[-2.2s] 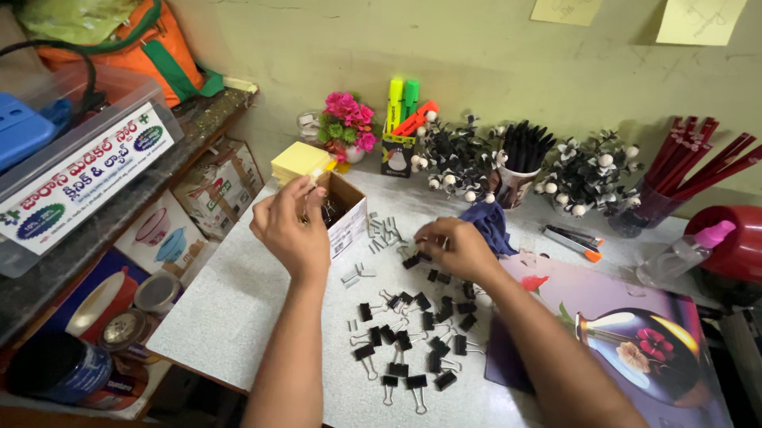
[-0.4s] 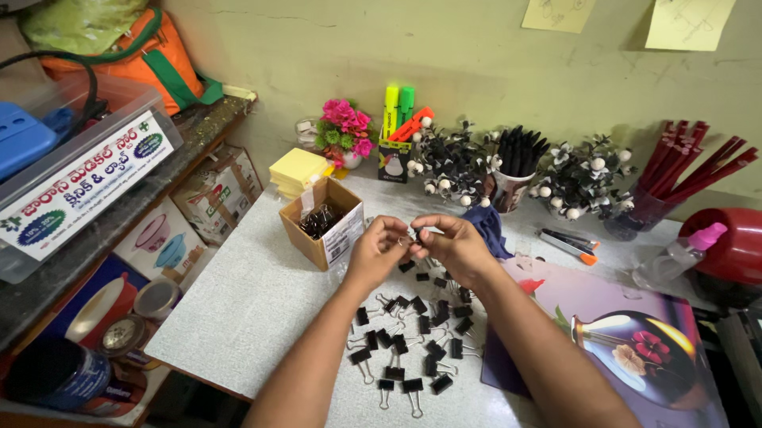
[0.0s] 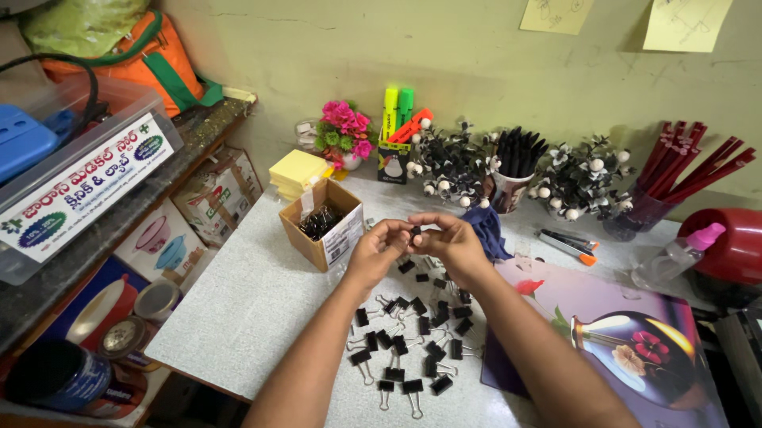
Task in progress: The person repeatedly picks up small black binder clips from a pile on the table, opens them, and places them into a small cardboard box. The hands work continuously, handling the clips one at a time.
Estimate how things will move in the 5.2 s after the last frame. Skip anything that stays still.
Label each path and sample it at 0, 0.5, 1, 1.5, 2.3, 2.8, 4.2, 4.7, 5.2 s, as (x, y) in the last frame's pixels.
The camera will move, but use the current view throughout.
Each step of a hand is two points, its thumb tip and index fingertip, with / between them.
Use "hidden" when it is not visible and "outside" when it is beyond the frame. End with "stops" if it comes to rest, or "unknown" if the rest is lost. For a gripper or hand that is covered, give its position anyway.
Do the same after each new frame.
small black binder clip: (406, 265) (406, 265) (406, 265) (412, 259) (422, 234) (412, 235) hidden hidden hidden
small black binder clip: (407, 244) (407, 244) (407, 244) (407, 244) hidden hidden (410, 254) (418, 242) (414, 230)
left hand: (407, 234)/(411, 229) (409, 234)/(398, 220) (350, 218)/(336, 211) (372, 216)/(373, 202) (408, 241)/(413, 231) (405, 239)/(398, 224) (368, 217)/(372, 208) (398, 243)/(401, 236) (410, 243)/(406, 230)
right hand: (417, 241)/(411, 222) (417, 238)/(401, 225) (428, 240)/(415, 231) (410, 270)/(411, 259) (425, 222)/(421, 225) (425, 223)/(408, 224) (411, 263)/(405, 252) (429, 243)/(412, 231) (414, 238)/(411, 221)

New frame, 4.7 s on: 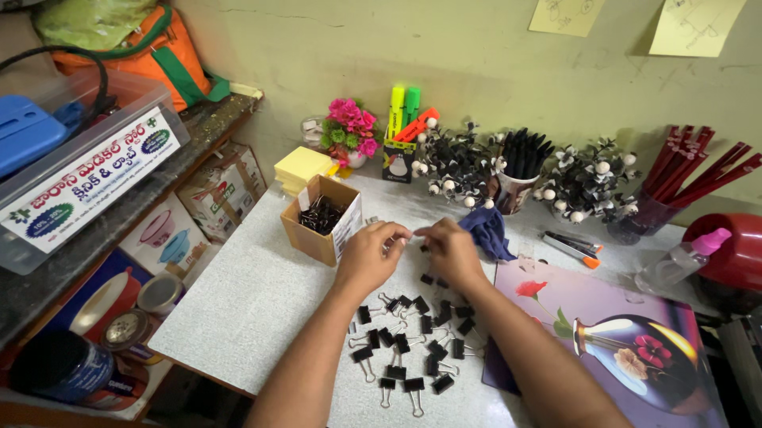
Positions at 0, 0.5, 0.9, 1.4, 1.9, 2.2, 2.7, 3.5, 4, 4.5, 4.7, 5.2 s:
small black binder clip: (426, 279) (426, 279) (426, 279) (426, 279) (426, 279) (426, 279) (426, 279) (426, 271) (457, 257) (456, 232) (461, 223) (439, 233)
pile of black binder clips: (414, 339) (414, 339) (414, 339) (414, 339) (414, 339) (414, 339) (414, 339) (414, 339) (419, 332) (423, 301) (417, 300) (402, 303)
left hand: (403, 243)/(406, 235) (415, 243)/(411, 230) (410, 242)/(416, 230) (413, 243)/(414, 232) (405, 236)/(402, 231) (413, 239)/(415, 226) (417, 237)/(414, 224) (354, 214)/(348, 204) (452, 415)/(488, 370) (467, 369)/(488, 342) (502, 375)/(524, 335) (420, 229)/(422, 226)
right hand: (433, 244)/(417, 231) (419, 238)/(416, 222) (428, 231)/(424, 224) (428, 231)/(426, 225) (423, 238)/(413, 228) (428, 231)/(423, 224) (423, 240)/(418, 227) (433, 271)/(420, 267) (459, 271)/(456, 257) (457, 241)/(458, 236) (460, 227)/(460, 222) (447, 230)/(443, 217)

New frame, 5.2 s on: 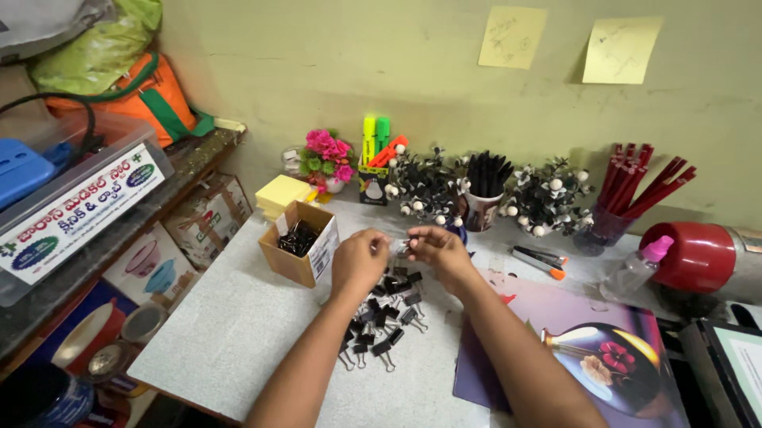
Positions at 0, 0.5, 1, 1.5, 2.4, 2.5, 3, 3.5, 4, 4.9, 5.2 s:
small black binder clip: (405, 246) (394, 248) (384, 257) (396, 238) hidden hidden hidden hidden hidden hidden hidden
small black binder clip: hidden hidden hidden hidden (441, 270) (439, 265) (412, 241) (401, 247) (401, 246) (388, 238) (385, 241)
left hand: (386, 244)/(389, 241) (383, 253)/(387, 244) (382, 258)/(383, 249) (389, 249)/(390, 233) (307, 220)/(299, 210) (314, 216)/(311, 207) (382, 256)/(389, 248) (393, 257)/(394, 250) (391, 256)/(394, 248) (388, 248)/(386, 229) (385, 241)/(381, 230)
right hand: (414, 244)/(410, 233) (404, 248)/(398, 239) (394, 259)/(385, 253) (403, 245)/(398, 229) (442, 259)/(431, 250) (439, 274)/(431, 258) (416, 238)/(412, 234) (405, 237)/(399, 228) (406, 237)/(403, 230) (395, 245)/(396, 228) (388, 252)/(388, 224)

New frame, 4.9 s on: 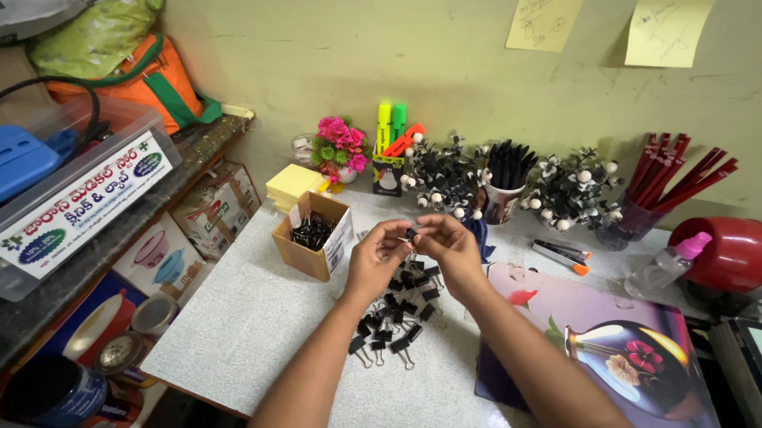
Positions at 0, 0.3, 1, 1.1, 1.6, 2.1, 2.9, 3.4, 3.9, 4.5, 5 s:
small black binder clip: (431, 271) (431, 271) (431, 271) (430, 269) (437, 263) (430, 239) (424, 235) (410, 240) (412, 233) (321, 226) hidden
left hand: (411, 245)/(409, 224) (409, 238)/(404, 225) (331, 213)/(314, 193) (346, 215)/(337, 195) (409, 244)/(394, 251) (422, 264)/(424, 246) (402, 241)/(410, 231) (402, 243)/(402, 230) (407, 243)/(406, 218) (337, 212)/(330, 201) (368, 229)/(372, 219)
right hand: (418, 241)/(419, 223) (411, 249)/(412, 220) (435, 267)/(425, 257) (439, 279)/(428, 263) (447, 266)/(440, 256) (439, 238)/(430, 231) (430, 235)/(427, 223) (421, 245)/(411, 232) (417, 241)/(419, 232) (430, 244)/(415, 230) (416, 281)/(409, 266)

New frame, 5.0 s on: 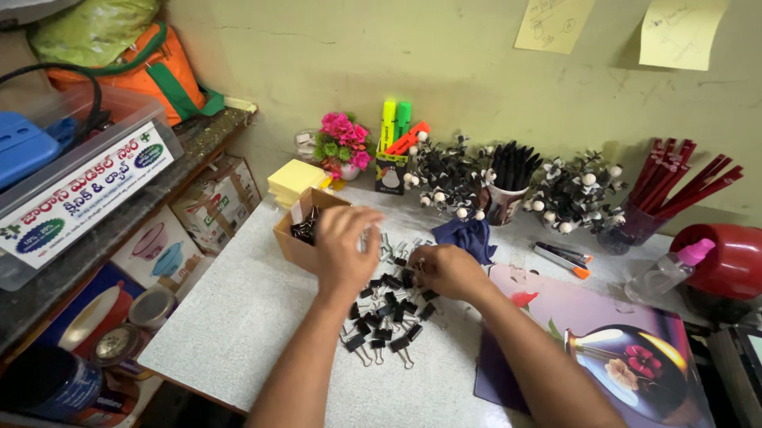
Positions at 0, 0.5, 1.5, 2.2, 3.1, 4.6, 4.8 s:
small black binder clip: (418, 265) (421, 246) (418, 248) (407, 253) (364, 223) hidden hidden
left hand: (374, 226)/(378, 216) (410, 250)/(415, 239) (409, 250)/(412, 243) (398, 251)/(405, 242) (379, 222)/(373, 209) (403, 251)/(406, 243) (402, 252)/(407, 242)
right hand: (419, 280)/(413, 264) (422, 259)/(420, 223) (424, 249)/(421, 245) (416, 257)/(411, 247) (428, 242)/(421, 217) (424, 287)/(412, 273) (421, 283)/(421, 273)

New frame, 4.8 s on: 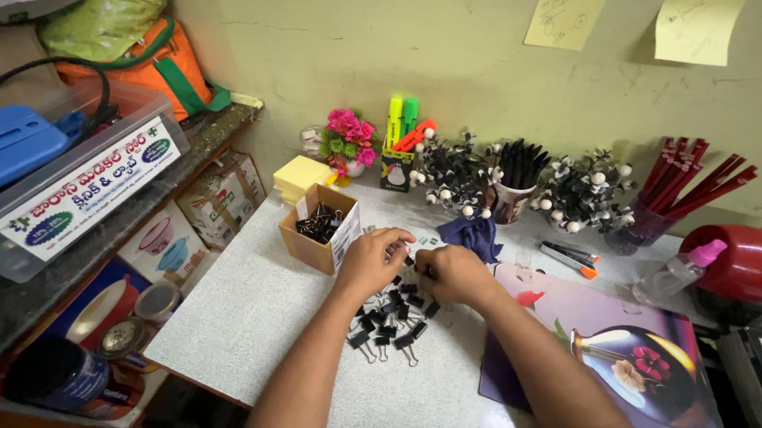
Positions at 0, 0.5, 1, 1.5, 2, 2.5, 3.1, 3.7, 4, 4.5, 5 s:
small black binder clip: (427, 271) (438, 248) (426, 240) (423, 243) (427, 233) (366, 211) hidden hidden hidden hidden hidden
small black binder clip: hidden (426, 257) (426, 257) (426, 257) (426, 257) (426, 257) (428, 260) (434, 241) stops
left hand: (406, 249)/(411, 240) (405, 248)/(411, 240) (408, 240)/(412, 233) (414, 245)/(419, 242) (417, 238)/(417, 239) (375, 216)/(368, 205) (388, 220)/(392, 214) (426, 257)/(430, 243) (420, 252)/(422, 239) (419, 251)/(427, 239) (421, 249)/(418, 230)
right hand: (425, 281)/(425, 271) (447, 251)/(438, 243) (436, 241)/(428, 230) (432, 243)/(420, 233) (430, 240)/(429, 228) (428, 247)/(422, 214) (430, 272)/(424, 255) (445, 237)/(436, 231) (440, 237)/(437, 231) (434, 236)/(432, 229) (433, 236)/(431, 230)

